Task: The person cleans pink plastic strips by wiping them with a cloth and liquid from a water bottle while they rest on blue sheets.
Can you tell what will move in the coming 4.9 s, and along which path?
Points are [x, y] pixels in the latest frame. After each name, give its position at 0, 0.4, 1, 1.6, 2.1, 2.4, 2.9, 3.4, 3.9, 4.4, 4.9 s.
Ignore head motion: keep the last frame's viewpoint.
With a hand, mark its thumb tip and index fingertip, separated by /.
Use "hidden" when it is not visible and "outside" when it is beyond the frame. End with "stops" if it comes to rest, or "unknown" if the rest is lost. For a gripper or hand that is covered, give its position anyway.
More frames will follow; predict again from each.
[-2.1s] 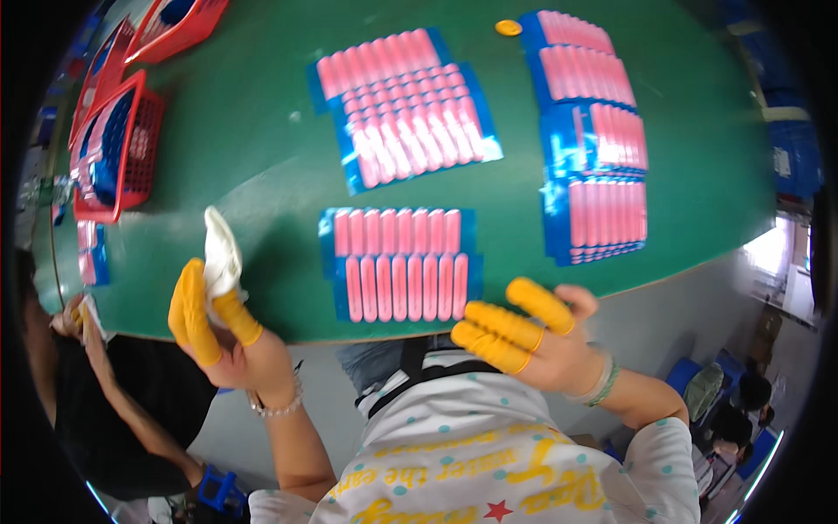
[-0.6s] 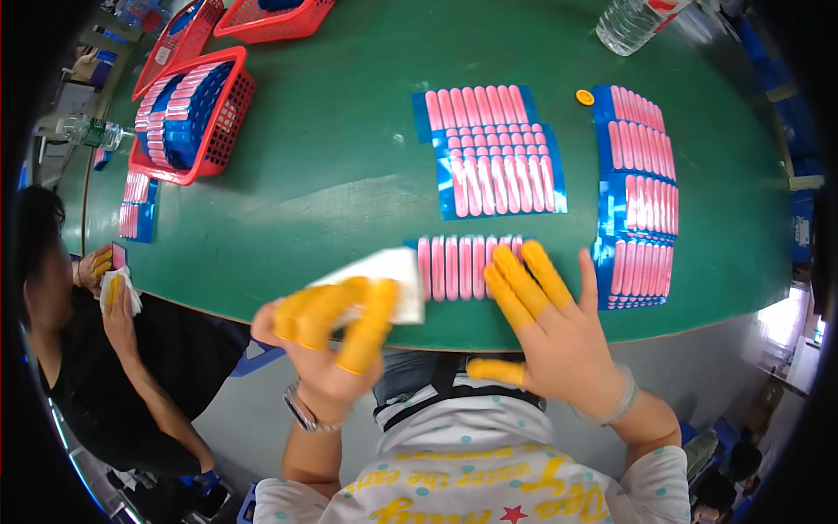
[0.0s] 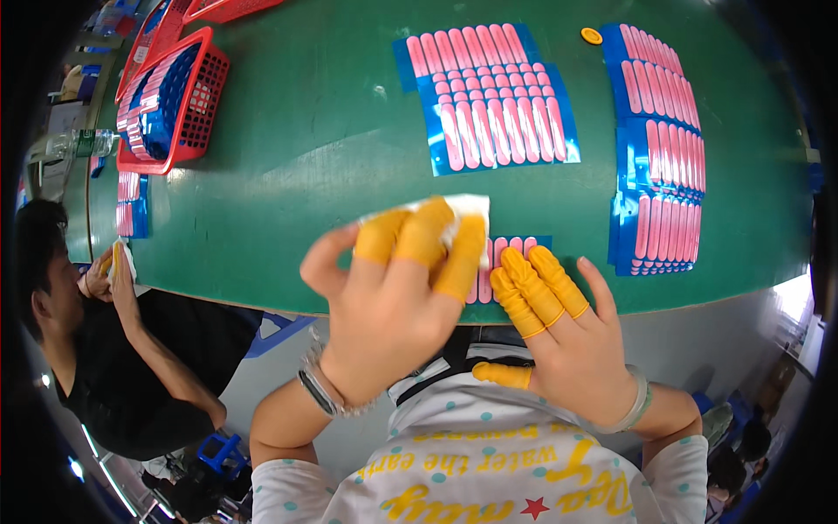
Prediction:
white wiping cloth: [439, 216] [429, 292] [434, 285] [441, 290] [454, 297] [468, 266] [486, 220] [417, 305] [295, 238] [304, 242] [316, 237]
blue sheet of pink strips: [484, 270] [474, 262] [472, 261] [472, 265] [475, 263] [473, 253] [475, 260] [476, 267] [488, 269] [551, 280] [669, 166]
left hand: [440, 282]/[464, 244] [439, 331]/[465, 298] [450, 325]/[476, 297] [459, 337]/[484, 306] [472, 343]/[493, 311] [485, 321]/[512, 278] [500, 287]/[527, 241] [398, 338]/[415, 309] [286, 265]/[274, 240] [297, 266]/[287, 245] [303, 264]/[297, 241]
right hand: [487, 363]/[504, 277] [486, 363]/[500, 279] [498, 358]/[512, 277] [507, 359]/[535, 277] [519, 350]/[544, 274] [519, 345]/[546, 277] [530, 347]/[550, 283] [545, 339]/[550, 280] [544, 332]/[550, 275] [610, 331]/[595, 306] [713, 228]/[708, 198]

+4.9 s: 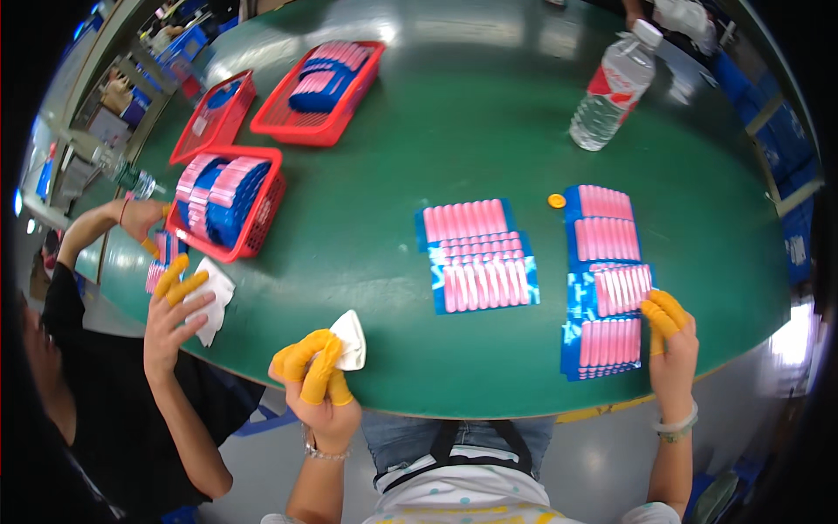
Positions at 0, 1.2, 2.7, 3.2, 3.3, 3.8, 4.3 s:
white wiping cloth: [347, 341] [425, 327] [428, 324] [438, 324] [439, 324] outside [486, 90]
blue sheet of pink strips: [486, 284] [464, 345] [454, 346] [456, 346] [456, 347] [445, 339] [446, 338]
left hand: [333, 358]/[333, 340] [409, 360]/[428, 337] [425, 352]/[437, 331] [431, 351]/[447, 334] [428, 350]/[445, 332] outside [463, 117]/[426, 52]
right hand: [659, 328]/[651, 306] [442, 424]/[463, 357] [444, 417]/[465, 362] [446, 415]/[465, 363] [446, 413]/[465, 363] [449, 406]/[468, 361] [447, 404]/[468, 358]

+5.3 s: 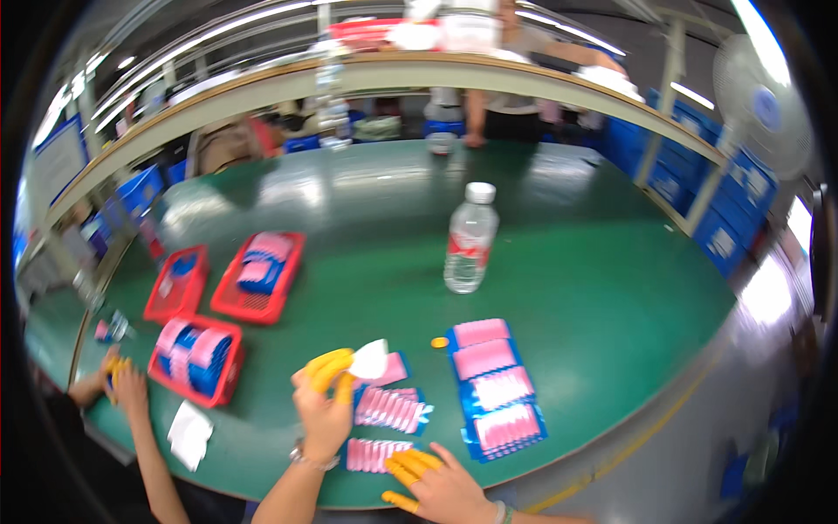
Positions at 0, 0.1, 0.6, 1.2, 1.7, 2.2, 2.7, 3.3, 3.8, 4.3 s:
white wiping cloth: [369, 360] [393, 355] [413, 355] [394, 370] [404, 383] [388, 371] [362, 362] [377, 445] [387, 439] [379, 464]
blue sheet of pink strips: [378, 456] [392, 453] [399, 451] [384, 456] [387, 458] [387, 457] [390, 457] [401, 458] [405, 455] [391, 457]
left hand: [356, 374]/[354, 360] [372, 374]/[368, 355] [394, 375]/[389, 355] [375, 383]/[373, 373] [386, 391]/[386, 382] [370, 382]/[367, 371] [348, 370]/[341, 358] [371, 467]/[385, 450] [380, 459]/[393, 442] [368, 481]/[389, 466]
right hand: [394, 497]/[400, 466] [404, 493]/[411, 462] [409, 491]/[412, 460] [396, 498]/[403, 469] [398, 499]/[404, 470] [399, 497]/[405, 468] [402, 496]/[406, 465] [409, 494]/[413, 469] [407, 498]/[412, 467] [412, 503]/[416, 467]

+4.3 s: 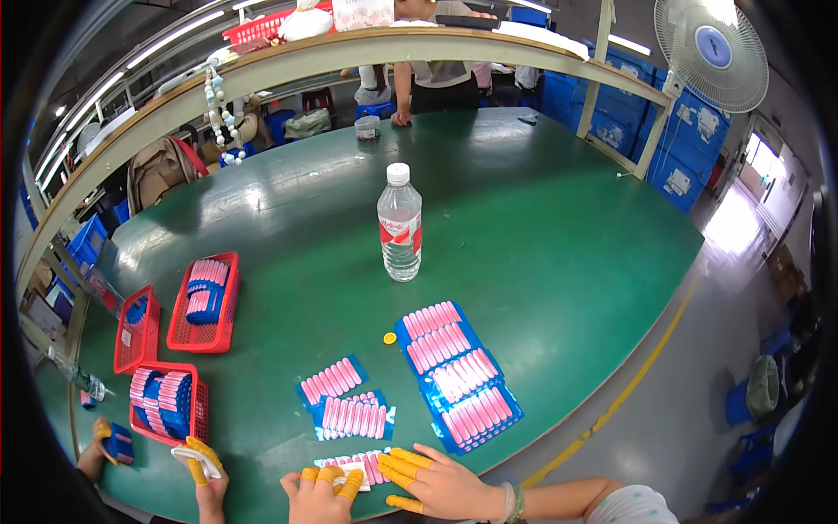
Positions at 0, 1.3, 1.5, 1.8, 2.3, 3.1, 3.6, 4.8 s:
white wiping cloth: [347, 476] [351, 474] [358, 488] [356, 451] [345, 457] [356, 457] [328, 493] [269, 499]
blue sheet of pink strips: [356, 466] [351, 465] [352, 471] [374, 474] [367, 473] [355, 468] [358, 472] [380, 492]
left hand: [343, 494]/[357, 476] [356, 496]/[367, 476] [359, 507]/[372, 489] [355, 472]/[365, 455] [347, 476]/[354, 460] [373, 479]/[375, 459] [325, 508]/[322, 491] [268, 509]/[258, 496]
right hand: [393, 507]/[384, 470] [390, 500]/[384, 471] [392, 503]/[386, 474] [395, 495]/[389, 465] [397, 496]/[392, 466] [406, 501]/[400, 467] [405, 509]/[400, 468] [439, 513]/[417, 506]

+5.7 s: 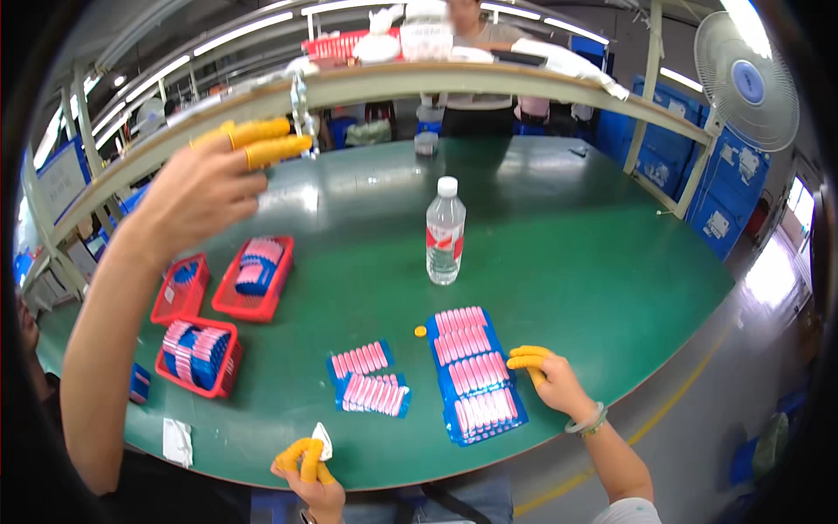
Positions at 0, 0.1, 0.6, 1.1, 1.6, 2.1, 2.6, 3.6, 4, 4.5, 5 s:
white wiping cloth: [321, 441] [330, 431] [329, 432] [338, 440] [366, 435] [375, 430] [368, 464] [379, 469] [388, 444] [387, 488] [281, 434]
blue sheet of pink strips: [375, 396] [375, 396] [375, 396] [375, 396] [388, 455] [395, 460] [385, 455] [382, 456] [382, 453] [386, 459] [392, 463]
left hand: [316, 452]/[317, 436] [319, 447]/[319, 433] [323, 450]/[325, 435] [333, 454]/[335, 441] [358, 454]/[368, 439] [376, 457]/[388, 438] [377, 486]/[389, 471] [391, 491]/[401, 469] [398, 471]/[409, 447] [376, 508]/[390, 491] [276, 445]/[268, 430]
right hand: [533, 371]/[519, 366] [550, 369]/[541, 358] [547, 360]/[545, 347] [415, 453]/[428, 403] [413, 501]/[408, 457] [415, 497]/[411, 461] [423, 492]/[418, 458] [428, 491]/[428, 460] [431, 489]/[431, 460] [435, 497]/[429, 458] [437, 490]/[430, 458]

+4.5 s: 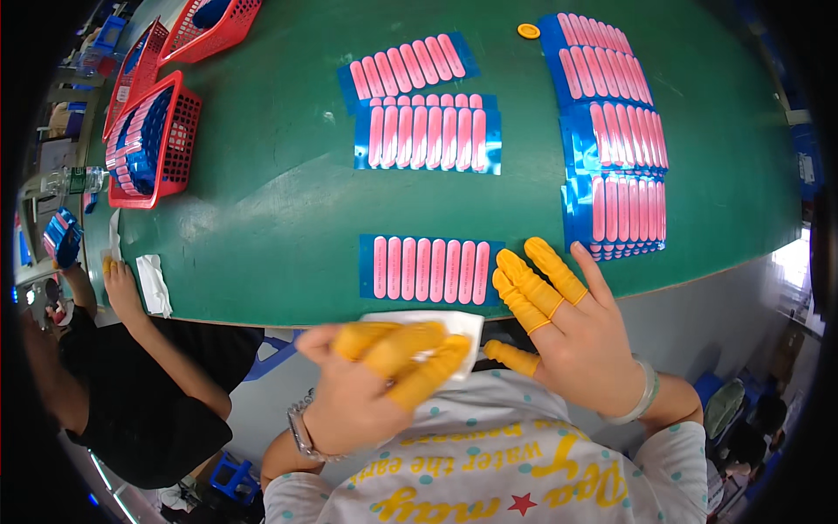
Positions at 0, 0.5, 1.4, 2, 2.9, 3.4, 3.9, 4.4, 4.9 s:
white wiping cloth: [432, 334] [257, 253] [258, 253] [277, 237] [387, 247] [406, 239] [406, 294] [426, 248] [423, 257]
blue sheet of pink strips: [431, 270] [439, 274] [622, 155] [627, 138] stops
blue sheet of pink strips: [427, 139] [427, 139] [427, 139] [425, 139] [432, 259] [435, 258] [424, 260] [414, 248] [421, 244]
left hand: [413, 369]/[437, 343] [253, 275]/[236, 253] [249, 276]/[233, 253] [273, 270]/[262, 247] [401, 299]/[414, 266] [425, 291]/[438, 254] [431, 335]/[446, 300] [446, 306]/[456, 269] [440, 309]/[456, 274]
right hand: [500, 346]/[505, 283] [505, 336]/[506, 281] [681, 197]/[673, 174] [459, 257]/[487, 155] [463, 348]/[462, 274] [473, 336]/[481, 263] [488, 329]/[497, 258] [486, 334]/[497, 259] [489, 324]/[498, 256]

